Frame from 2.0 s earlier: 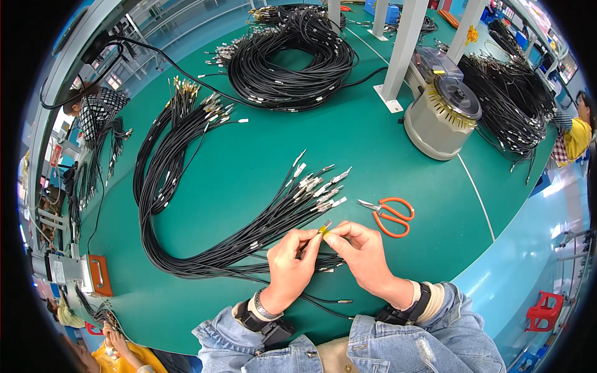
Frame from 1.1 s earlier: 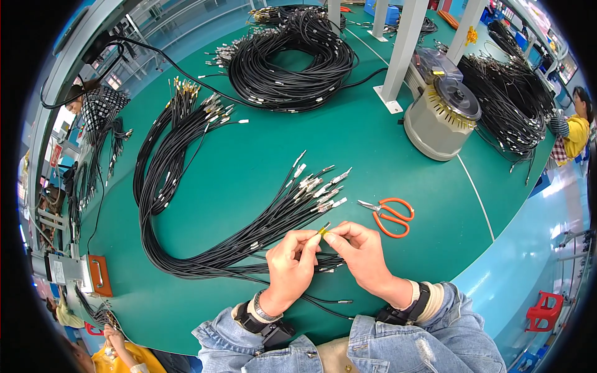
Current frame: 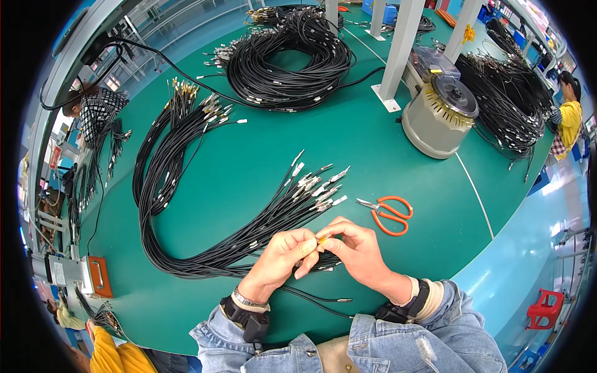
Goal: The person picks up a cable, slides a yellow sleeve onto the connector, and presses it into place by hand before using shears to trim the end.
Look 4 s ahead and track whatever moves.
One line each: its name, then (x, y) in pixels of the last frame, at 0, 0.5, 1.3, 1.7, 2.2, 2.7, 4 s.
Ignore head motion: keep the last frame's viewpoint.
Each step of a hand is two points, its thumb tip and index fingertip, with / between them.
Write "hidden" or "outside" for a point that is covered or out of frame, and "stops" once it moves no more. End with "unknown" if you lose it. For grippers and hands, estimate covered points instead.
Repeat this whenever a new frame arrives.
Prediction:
black cable with metal connector: (326, 237) (325, 227) (323, 243) (327, 247) (330, 245) (333, 244) (345, 253)
small yellow sleeve: (321, 241) (320, 233) (333, 237) (333, 245) (334, 243) (335, 243) hidden
left hand: (314, 238)/(318, 248) (314, 235)/(319, 244) (306, 263)/(304, 252) (325, 255)/(320, 249) (330, 251)/(327, 243) (333, 248)/(332, 241) (306, 231)/(305, 226)
right hand: (324, 240)/(319, 238) (332, 232)/(322, 229) (337, 234)/(334, 233) (338, 241)/(336, 242) (341, 245)/(337, 241) (341, 241)/(338, 239) (355, 223)/(357, 223)

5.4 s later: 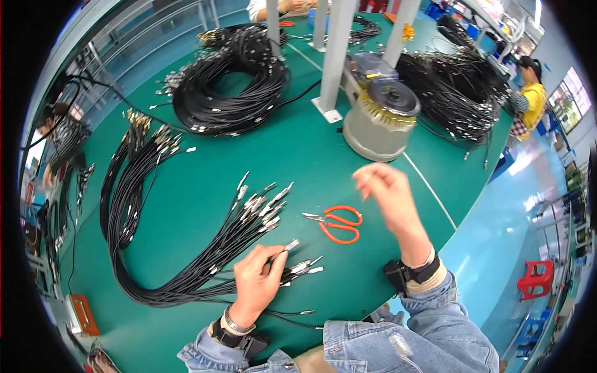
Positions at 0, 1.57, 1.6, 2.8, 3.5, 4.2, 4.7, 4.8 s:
right hand: (364, 179)/(359, 179) (298, 256)/(298, 255) (298, 256)/(298, 254) (296, 254)/(296, 254) (292, 259)/(289, 251) (294, 255)/(291, 254) stops

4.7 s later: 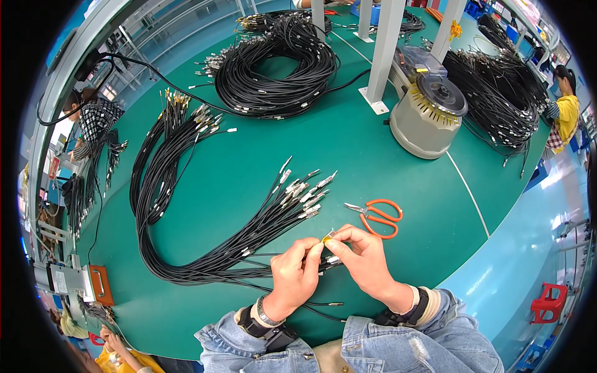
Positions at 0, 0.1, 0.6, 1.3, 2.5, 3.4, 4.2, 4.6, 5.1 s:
black cable with metal connector: (330, 234) (330, 234) (329, 241) (329, 246) (333, 246) stops
small yellow sleeve: (326, 239) (325, 239) (326, 246) (333, 242) (338, 243) (338, 246) (339, 245) (338, 248) (338, 250)
left hand: (318, 245)/(316, 245) (319, 245)/(317, 246) (317, 246)/(324, 255) (326, 248)/(327, 248) (328, 254)/(326, 247) (334, 251)/(330, 245) stops
right hand: (329, 246)/(328, 244) (329, 247)/(328, 245) (327, 246)/(325, 242) (339, 236)/(331, 236) (344, 240)/(341, 237) (340, 240)/(340, 241) (342, 237)/(345, 249) (339, 241)/(344, 252) (339, 243)/(341, 253)

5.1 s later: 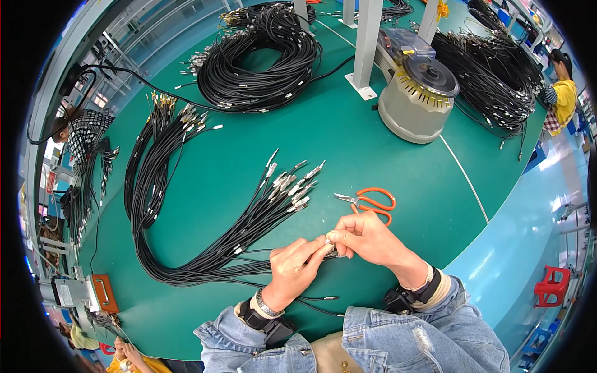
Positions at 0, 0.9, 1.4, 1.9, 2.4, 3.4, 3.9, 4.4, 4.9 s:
black cable with metal connector: hidden hidden (294, 210) (300, 245) (253, 261) (311, 227) (308, 222) (308, 222) (315, 227)
small yellow sleeve: hidden hidden hidden hidden hidden hidden (443, 101) (415, 128) (310, 233)
left hand: (327, 245)/(323, 240) (323, 244)/(320, 236) (283, 225)/(280, 222) (294, 251)/(289, 246) (251, 268)/(248, 262) (307, 238)/(305, 233) (300, 234)/(296, 231) (301, 234)/(297, 232) (306, 240)/(302, 239)
right hand: (330, 235)/(333, 245) (340, 237)/(342, 242) (344, 230)/(348, 231) (322, 237)/(321, 233) (324, 235)/(322, 236) (348, 194)/(346, 194) (447, 100)/(443, 105) (416, 136)/(418, 146) (316, 241)/(317, 240)

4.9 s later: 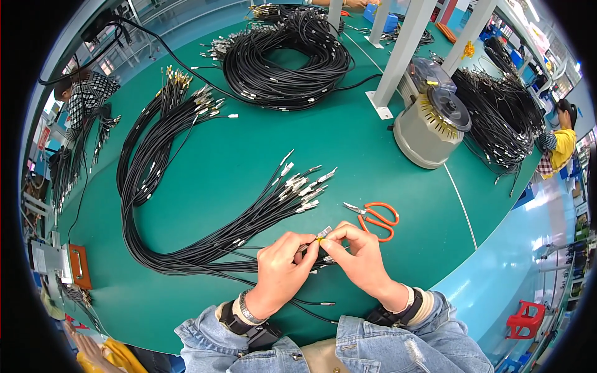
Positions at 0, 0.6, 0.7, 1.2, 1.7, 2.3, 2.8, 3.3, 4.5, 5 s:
right hand: (324, 245)/(325, 245) (324, 242)/(326, 242) (325, 242)/(326, 243) (325, 241)/(326, 242) (324, 245)/(321, 238) (323, 245)/(321, 242) (322, 245)/(321, 242) (322, 245)/(321, 242) (333, 238)/(325, 229) (328, 244)/(322, 238)

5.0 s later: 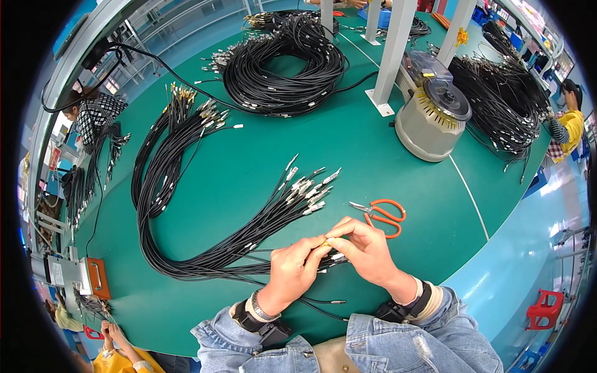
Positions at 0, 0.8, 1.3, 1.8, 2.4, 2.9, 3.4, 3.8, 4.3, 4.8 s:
black cable with metal connector: (326, 241) (324, 242) (324, 244) (325, 245) (325, 245) (326, 244) (328, 244) (328, 244) (339, 255) (341, 253)
black cable with metal connector: hidden hidden hidden hidden hidden hidden hidden hidden (309, 211) (316, 229)
left hand: (325, 245)/(322, 242) (324, 247)/(320, 241) (326, 249)/(321, 243) (326, 249)/(322, 242) (328, 250)/(324, 242) (327, 249)/(324, 240) (329, 248)/(324, 241) (328, 249)/(325, 240) (292, 227)/(291, 222) (298, 240)/(294, 236)
right hand: (334, 243)/(328, 238) (337, 238)/(332, 233) (335, 239)/(332, 234) (335, 239)/(332, 234) (336, 243)/(333, 238) (335, 239)/(330, 238) (333, 242)/(332, 246) (333, 242)/(332, 246) (348, 262)/(350, 260) (335, 225)/(333, 222)

